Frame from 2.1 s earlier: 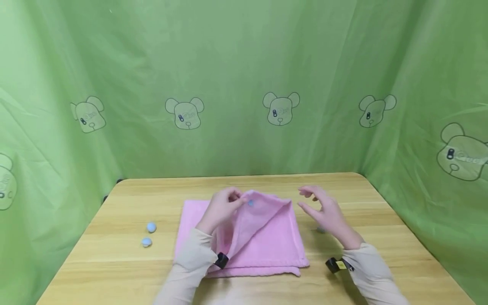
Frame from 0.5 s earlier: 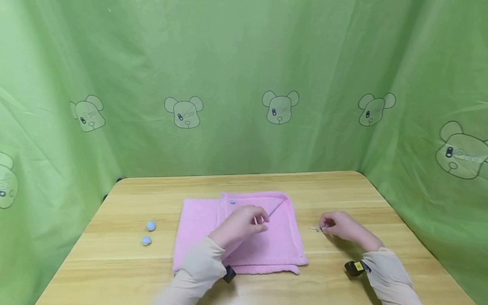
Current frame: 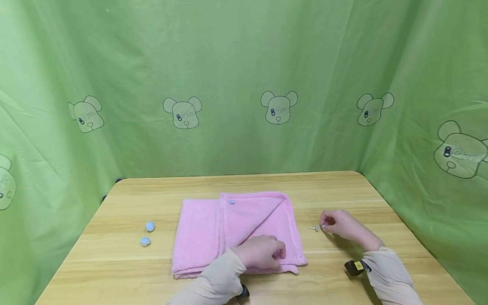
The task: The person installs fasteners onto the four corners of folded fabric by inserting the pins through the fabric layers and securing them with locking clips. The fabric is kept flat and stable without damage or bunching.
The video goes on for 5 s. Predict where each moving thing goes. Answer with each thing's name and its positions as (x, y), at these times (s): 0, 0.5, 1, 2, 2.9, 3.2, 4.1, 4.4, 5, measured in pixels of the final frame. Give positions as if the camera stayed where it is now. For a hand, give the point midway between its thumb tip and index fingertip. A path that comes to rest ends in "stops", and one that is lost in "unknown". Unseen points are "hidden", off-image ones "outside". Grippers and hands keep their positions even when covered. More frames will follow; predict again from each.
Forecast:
small blue-headed pin: (323, 227) (322, 226) (316, 212) (270, 219) (269, 215) hidden hidden hidden hidden
left hand: (292, 261) (291, 251) (282, 220) (271, 201) (279, 208) (283, 212) (234, 201) (194, 202) (167, 224)
right hand: (333, 226) (331, 225) (324, 211) (282, 218) (282, 206) (282, 203) (283, 211) stops

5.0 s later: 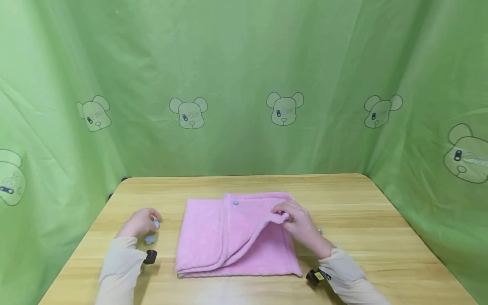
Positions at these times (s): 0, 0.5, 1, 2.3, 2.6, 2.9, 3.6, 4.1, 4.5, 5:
round blue locking clip: (156, 224) (157, 222) (170, 204) (262, 199) (264, 201) (266, 203) (267, 204) stops
left hand: (172, 224) (173, 224) (188, 203) (274, 197) (276, 200) (277, 201) (279, 203) (280, 205) stops

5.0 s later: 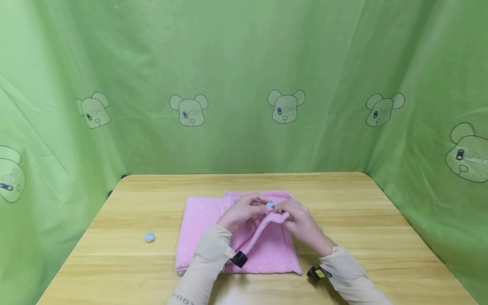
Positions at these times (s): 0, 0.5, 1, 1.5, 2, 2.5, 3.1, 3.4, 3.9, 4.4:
small blue-headed pin: hidden hidden hidden (261, 204) (242, 201) stops
left hand: (282, 206) (281, 210) (286, 215) (268, 198) (244, 197) (241, 197) (268, 206) (288, 240) (294, 270) (295, 258)
right hand: (288, 213) (289, 212) (286, 213) (300, 202) (324, 213) (329, 228) (327, 231) (326, 231) stops

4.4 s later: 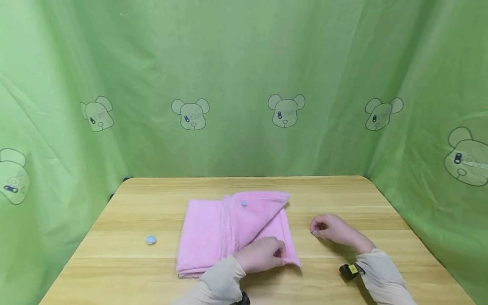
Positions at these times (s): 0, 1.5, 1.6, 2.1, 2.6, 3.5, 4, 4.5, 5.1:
pink folded fabric: (239, 235) (230, 231) stops
small blue-headed pin: (314, 232) (269, 226) (268, 226) (266, 225) (269, 224) hidden hidden hidden hidden
left hand: (295, 261) (266, 214) (266, 214) (270, 218) (274, 221) (277, 222) (268, 216) (210, 214) (169, 236)
right hand: (324, 232) (279, 226) (279, 226) (277, 225) (279, 218) (277, 221) stops

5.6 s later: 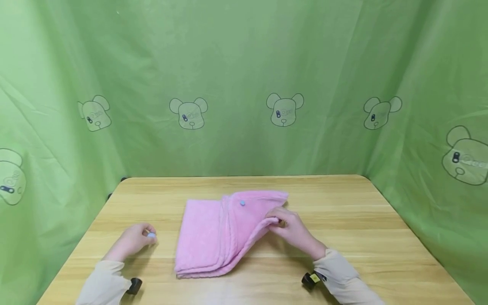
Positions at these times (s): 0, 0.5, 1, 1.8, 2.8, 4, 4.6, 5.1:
round blue locking clip: (151, 236) (174, 214) (223, 198) (257, 206) (261, 211) (263, 214) (275, 238) (280, 253)
left hand: (170, 235) (193, 213) (236, 198) (269, 206) (273, 210) (269, 207) (215, 187) (202, 200)
right hand: (276, 222) (277, 222) (276, 223) (276, 222) (276, 222) (278, 221) (290, 245) (297, 260)

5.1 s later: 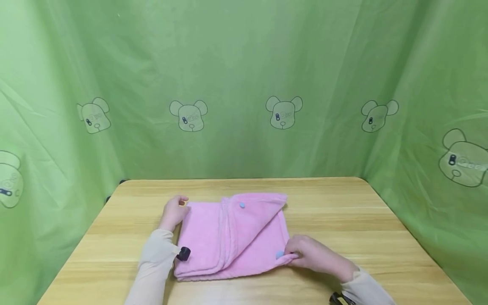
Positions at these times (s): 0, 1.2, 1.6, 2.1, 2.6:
right hand: (297, 262) (239, 194) (239, 202) (240, 199) unknown

